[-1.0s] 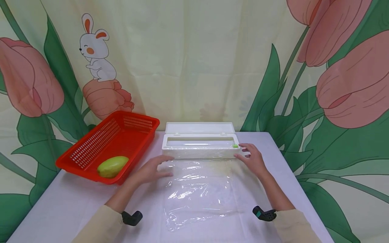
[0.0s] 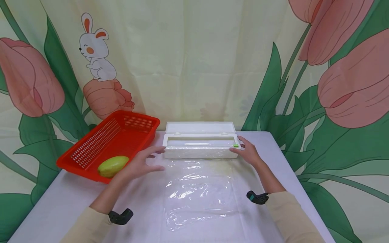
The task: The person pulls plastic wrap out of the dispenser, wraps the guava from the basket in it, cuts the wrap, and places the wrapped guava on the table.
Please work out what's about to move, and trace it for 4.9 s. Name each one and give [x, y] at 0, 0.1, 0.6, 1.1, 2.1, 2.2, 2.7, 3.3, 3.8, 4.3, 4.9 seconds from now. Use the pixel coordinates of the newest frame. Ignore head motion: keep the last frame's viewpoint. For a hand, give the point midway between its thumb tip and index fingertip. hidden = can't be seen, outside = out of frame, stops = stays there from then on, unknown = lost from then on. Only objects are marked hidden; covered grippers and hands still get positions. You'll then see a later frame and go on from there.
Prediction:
left hand: [167, 159] [165, 158] [160, 157] [153, 155] [138, 154] [136, 155] [125, 156] [117, 157] [118, 157] [121, 159] [123, 163]

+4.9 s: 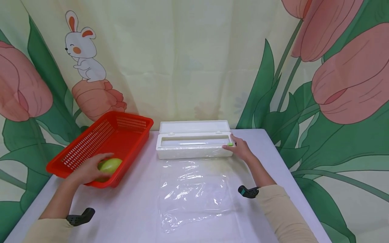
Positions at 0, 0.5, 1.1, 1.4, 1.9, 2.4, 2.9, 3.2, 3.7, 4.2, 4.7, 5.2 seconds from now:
green guava: [108, 168] [107, 169] [108, 165] [107, 160] [112, 154] [119, 153] [129, 153] [136, 154] [149, 154] [158, 157] [165, 159] [174, 161]
left hand: [115, 166] [115, 168] [113, 163] [110, 156] [115, 150] [122, 149] [133, 151] [141, 151] [154, 152] [163, 154] [171, 157] [179, 159]

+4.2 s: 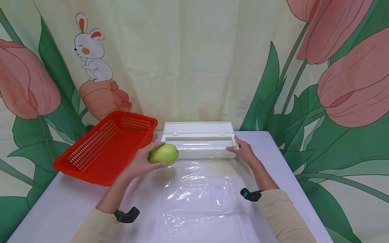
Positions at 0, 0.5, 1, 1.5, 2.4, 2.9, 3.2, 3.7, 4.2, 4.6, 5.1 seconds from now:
green guava: [164, 155] [172, 158] [180, 159] [185, 160] [194, 162] [197, 162] [198, 163] [200, 165] [201, 168] [201, 170] [201, 172]
left hand: [167, 154] [175, 157] [183, 159] [189, 160] [199, 162] [202, 163] [203, 163] [204, 165] [205, 167] [205, 170] [205, 171]

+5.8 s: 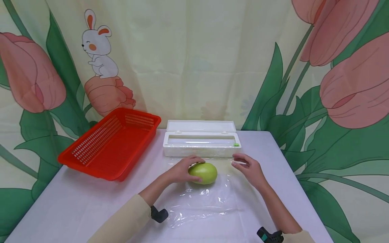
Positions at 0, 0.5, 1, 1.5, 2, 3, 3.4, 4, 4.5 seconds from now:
clear plastic wrap sheet: [202, 191] [202, 191] [202, 191] [202, 191] [202, 191] [202, 191] [202, 191] [202, 189] [203, 181]
left hand: [205, 173] [202, 173] [197, 175] [189, 177] [184, 184] [175, 211] [173, 214] [172, 216] [172, 195]
right hand: [234, 160] [234, 166] [235, 170] [237, 174] [238, 184] [241, 209] [241, 209] [240, 200] [240, 185]

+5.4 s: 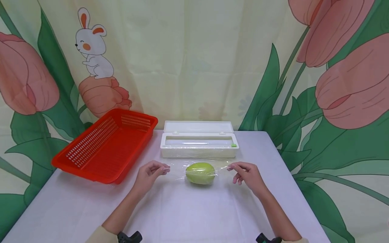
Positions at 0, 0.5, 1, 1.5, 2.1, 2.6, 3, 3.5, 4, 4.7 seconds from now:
left hand: [167, 168] [173, 167] [172, 165] [174, 162] stops
right hand: [232, 167] [232, 163] [231, 161] [230, 164] [237, 160] [238, 157] [231, 163] [231, 160] [230, 158] [228, 158]

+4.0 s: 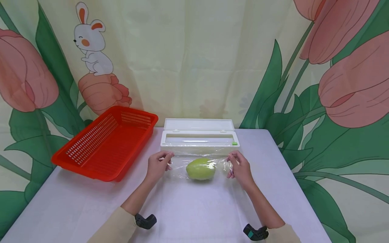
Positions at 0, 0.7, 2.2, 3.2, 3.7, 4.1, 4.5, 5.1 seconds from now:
green guava: [201, 169] [200, 168] [200, 167] [201, 168] [202, 177] [205, 181] [204, 180] [202, 173]
clear plastic wrap sheet: [200, 165] [200, 167] [200, 167] [200, 167] [202, 173] [203, 177] [203, 175] [202, 170]
left hand: [175, 155] [175, 157] [179, 169] [175, 167] [190, 164] [196, 176] [195, 176] [199, 176]
right hand: [230, 157] [228, 157] [224, 167] [228, 167] [218, 163] [217, 172] [215, 175] [214, 164]

